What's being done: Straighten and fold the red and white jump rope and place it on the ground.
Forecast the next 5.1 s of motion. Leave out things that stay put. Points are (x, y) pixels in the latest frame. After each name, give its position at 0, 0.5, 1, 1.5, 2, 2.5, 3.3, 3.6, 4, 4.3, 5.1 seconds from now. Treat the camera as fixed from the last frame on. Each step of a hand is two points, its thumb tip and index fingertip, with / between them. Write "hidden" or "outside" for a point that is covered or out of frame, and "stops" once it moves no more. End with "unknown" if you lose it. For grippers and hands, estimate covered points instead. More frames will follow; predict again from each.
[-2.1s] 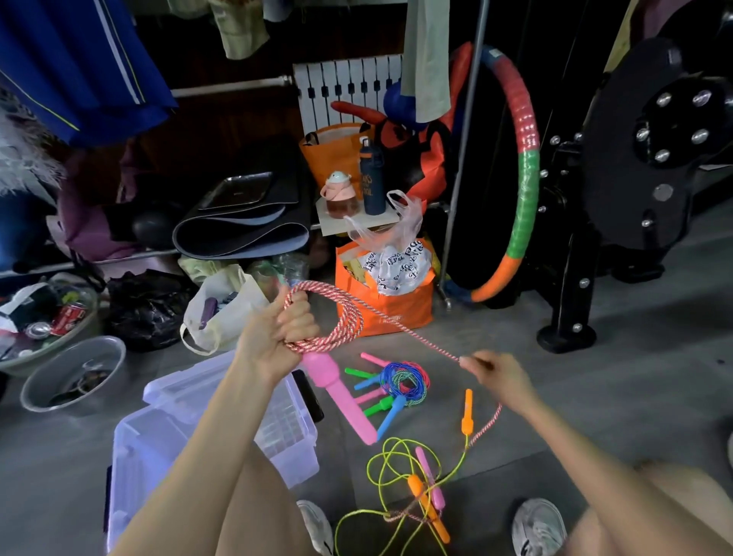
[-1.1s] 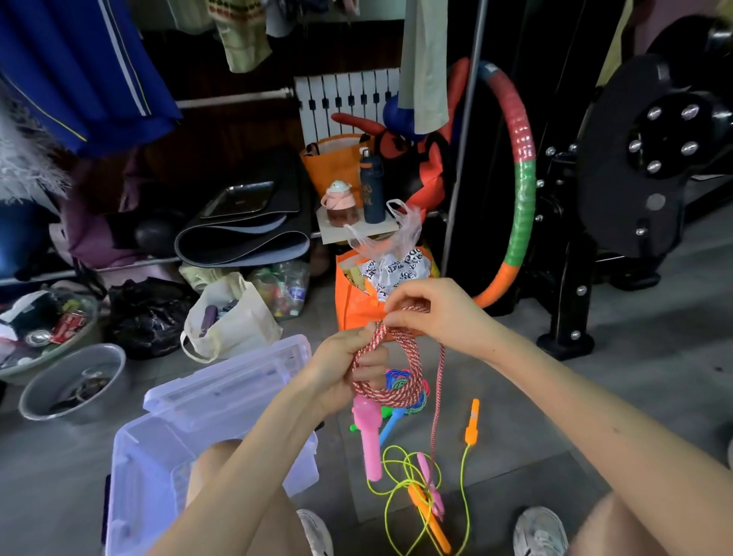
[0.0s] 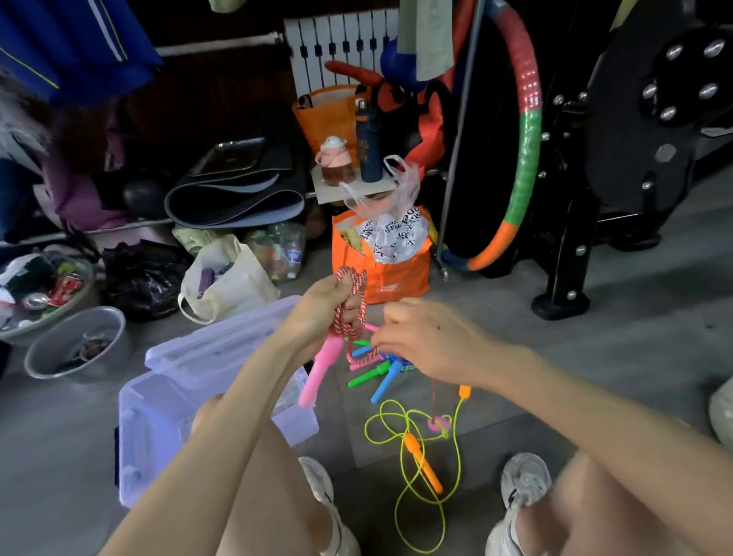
red and white jump rope with pink handles: (348, 312) (386, 336) (361, 306) (323, 288) (374, 322) (392, 321) (371, 322) (368, 317) (384, 338) (376, 332) (392, 315)
left hand: (352, 275)/(363, 289) (389, 299)/(385, 329) (330, 257)/(349, 273) (299, 247)/(321, 260) (379, 285)/(376, 301) (383, 287)/(397, 298) (344, 264)/(371, 293) (336, 260)/(362, 286) (375, 280)/(383, 315) (384, 278)/(372, 310) (389, 265)/(376, 278)
right hand: (383, 344)/(383, 353) (391, 311)/(402, 303) (458, 336)/(463, 354) (423, 349)/(420, 348) (360, 269)/(354, 281) (395, 246)/(397, 263) (435, 289)/(436, 293) (441, 321)/(446, 319) (466, 259)/(467, 258) (462, 263)/(458, 260) (389, 313)/(384, 287)

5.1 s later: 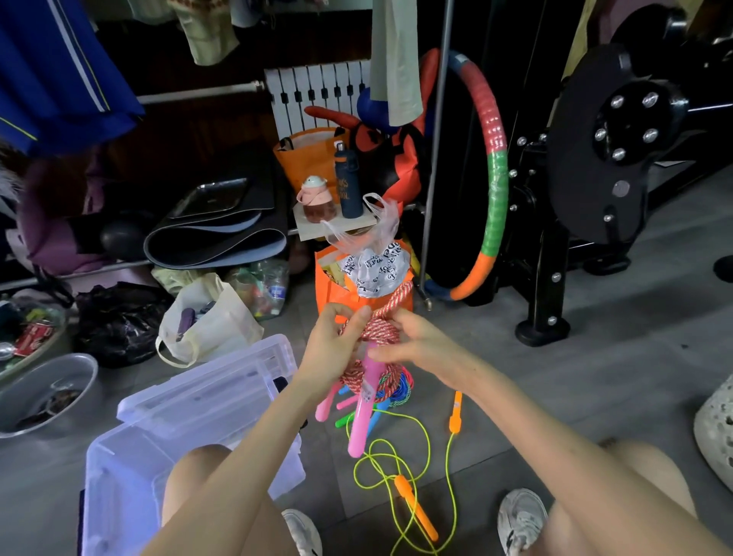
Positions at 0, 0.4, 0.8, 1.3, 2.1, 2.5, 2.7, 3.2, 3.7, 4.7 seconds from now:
red and white jump rope with pink handles: (372, 358) (372, 341) (352, 340) (318, 348) (357, 329) (374, 320) (376, 315) (379, 344) (370, 335) (332, 299)
left hand: (367, 307)/(355, 320) (363, 299)/(351, 312) (340, 292)/(329, 306) (296, 300)/(292, 317) (329, 261)/(339, 303) (329, 268)/(346, 312) (343, 280)/(379, 309) (392, 285)/(387, 319) (386, 287)/(365, 315) (320, 260)/(319, 289)
right hand: (369, 356)/(363, 329) (357, 353)/(374, 317) (366, 360)/(373, 334) (469, 348)/(454, 326) (405, 367)/(372, 314) (389, 290)/(374, 309) (395, 279)/(395, 300) (375, 311)/(371, 308) (389, 314)/(378, 286) (426, 370)/(428, 348)

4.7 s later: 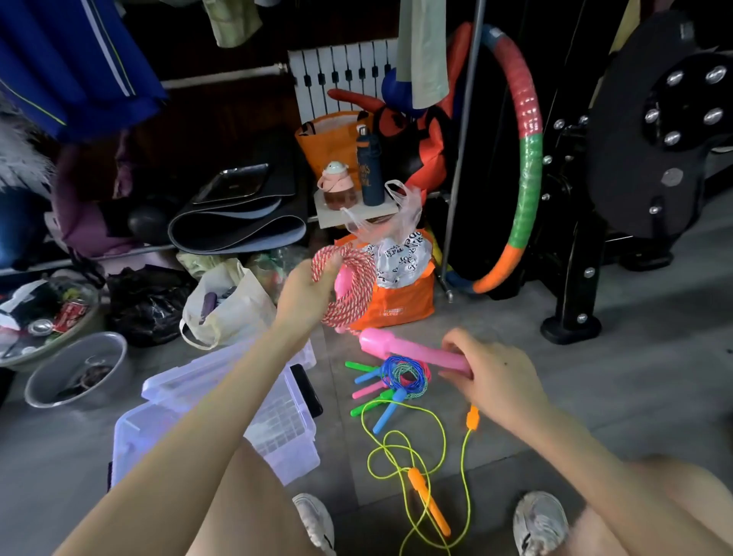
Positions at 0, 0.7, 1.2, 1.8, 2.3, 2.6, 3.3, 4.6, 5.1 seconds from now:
red and white jump rope with pink handles: (347, 292) (396, 326) (399, 330) (386, 311) (414, 330) (415, 345) (450, 286) (386, 321) (388, 326)
left hand: (336, 251)/(335, 281) (383, 282)/(397, 307) (400, 281)/(398, 314) (381, 260)/(371, 301) (418, 293)/(410, 316) (424, 298)/(430, 322) (421, 356)/(414, 345) (387, 259)/(372, 281) (390, 283)/(377, 311)
right hand: (444, 370)/(447, 348) (399, 320)/(399, 306) (393, 328)/(402, 319) (412, 370)/(416, 327) (405, 327)/(436, 278) (413, 325)/(417, 309) (476, 252)/(472, 271) (481, 299)/(488, 283) (461, 253)/(453, 245)

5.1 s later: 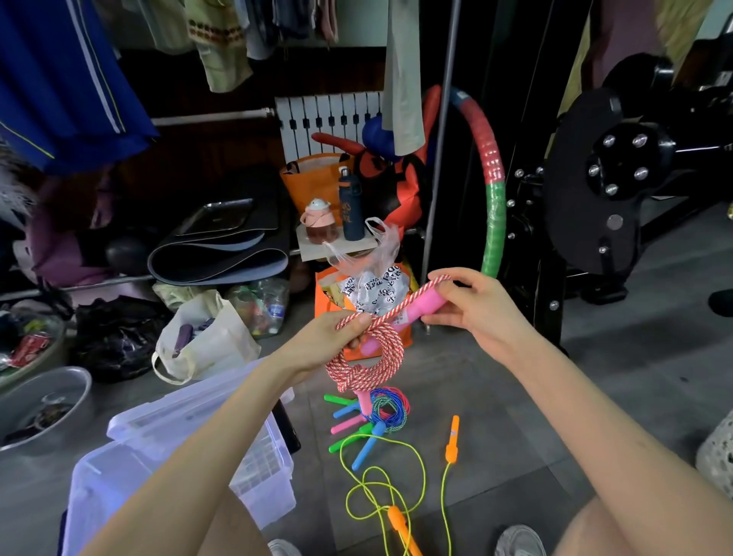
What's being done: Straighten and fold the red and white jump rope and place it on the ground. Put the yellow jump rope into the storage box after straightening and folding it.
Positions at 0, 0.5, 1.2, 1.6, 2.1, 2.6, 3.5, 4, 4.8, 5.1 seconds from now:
red and white jump rope with pink handles: (369, 353) (374, 326) (347, 308) (357, 341) (380, 353) (397, 319) (381, 402) stops
yellow jump rope with orange handles: (394, 503) (394, 503) (394, 503) (394, 503) (394, 503) (394, 503) (394, 503) (394, 503) (397, 529) (407, 475)
left hand: (371, 313)/(358, 340) (366, 284)/(379, 306) (335, 272)/(343, 296) (352, 296)/(354, 318) (358, 278)/(375, 315) (386, 377)/(388, 352) (360, 414)/(356, 398) (357, 412)/(347, 406) (365, 446)/(368, 439) (392, 408)/(395, 405)
right hand: (434, 286)/(427, 279) (393, 300)/(382, 303) (401, 348)/(407, 309) (436, 411)/(428, 391) (375, 333)/(377, 321) (408, 307)/(413, 306) (389, 398)/(395, 397) (418, 424)/(423, 423) (447, 488)/(450, 486) (427, 420)/(429, 422)

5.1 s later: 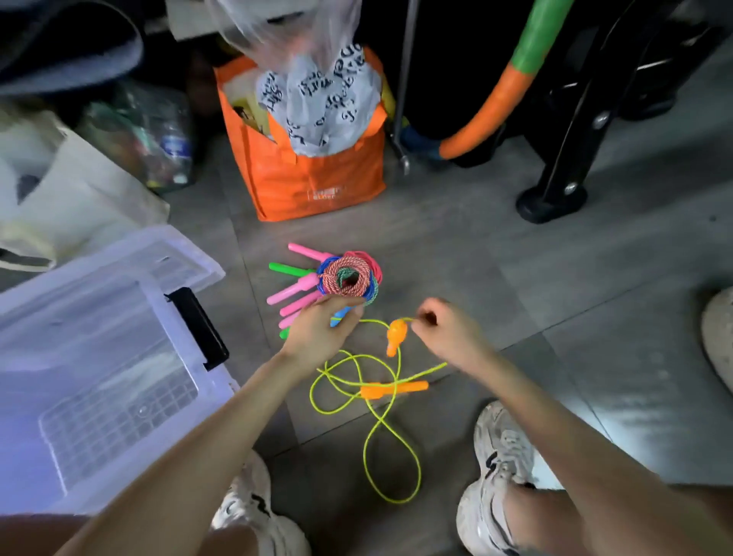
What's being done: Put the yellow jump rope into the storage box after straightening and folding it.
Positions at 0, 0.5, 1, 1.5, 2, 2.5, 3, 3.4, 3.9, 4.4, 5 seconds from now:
yellow jump rope with orange handles: (380, 384) (441, 531) (566, 394) (459, 234) (243, 332) (225, 371) (232, 444) outside (125, 213) (167, 417) (270, 438)
right hand: (412, 319)/(414, 320) (592, 228)/(638, 243) unknown

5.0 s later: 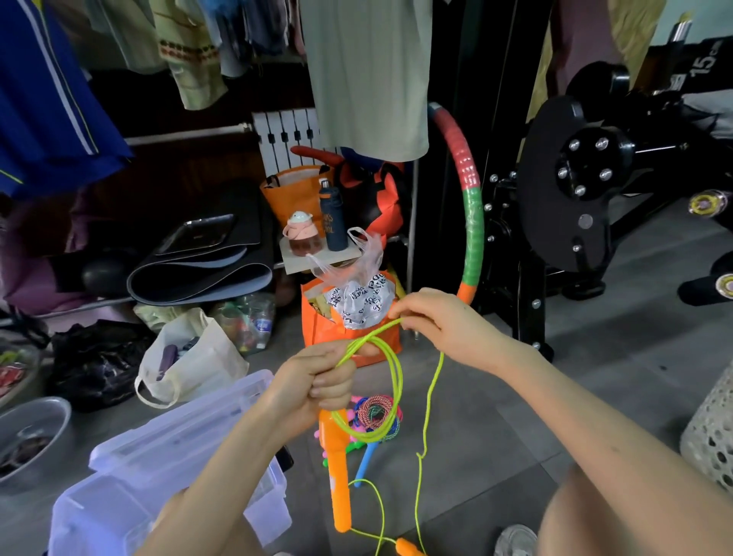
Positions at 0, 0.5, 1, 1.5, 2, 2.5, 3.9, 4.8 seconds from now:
yellow jump rope with orange handles: (366, 390) (337, 339) (323, 363) (331, 393) (327, 394) (329, 402) (300, 375) (358, 410)
left hand: (359, 355)/(378, 356) (313, 292)/(340, 298) (313, 340)/(315, 345) (327, 360)/(335, 370) (315, 360)/(324, 367) (321, 362)/(329, 369) (280, 363)/(287, 362) (347, 387)/(346, 393)
right hand: (401, 318)/(389, 316) (417, 364)/(423, 381) (438, 286)/(432, 276) (381, 410)/(388, 424) (397, 414)/(391, 420) (372, 418)/(376, 427) (425, 375)/(426, 381) (361, 354)/(346, 351)

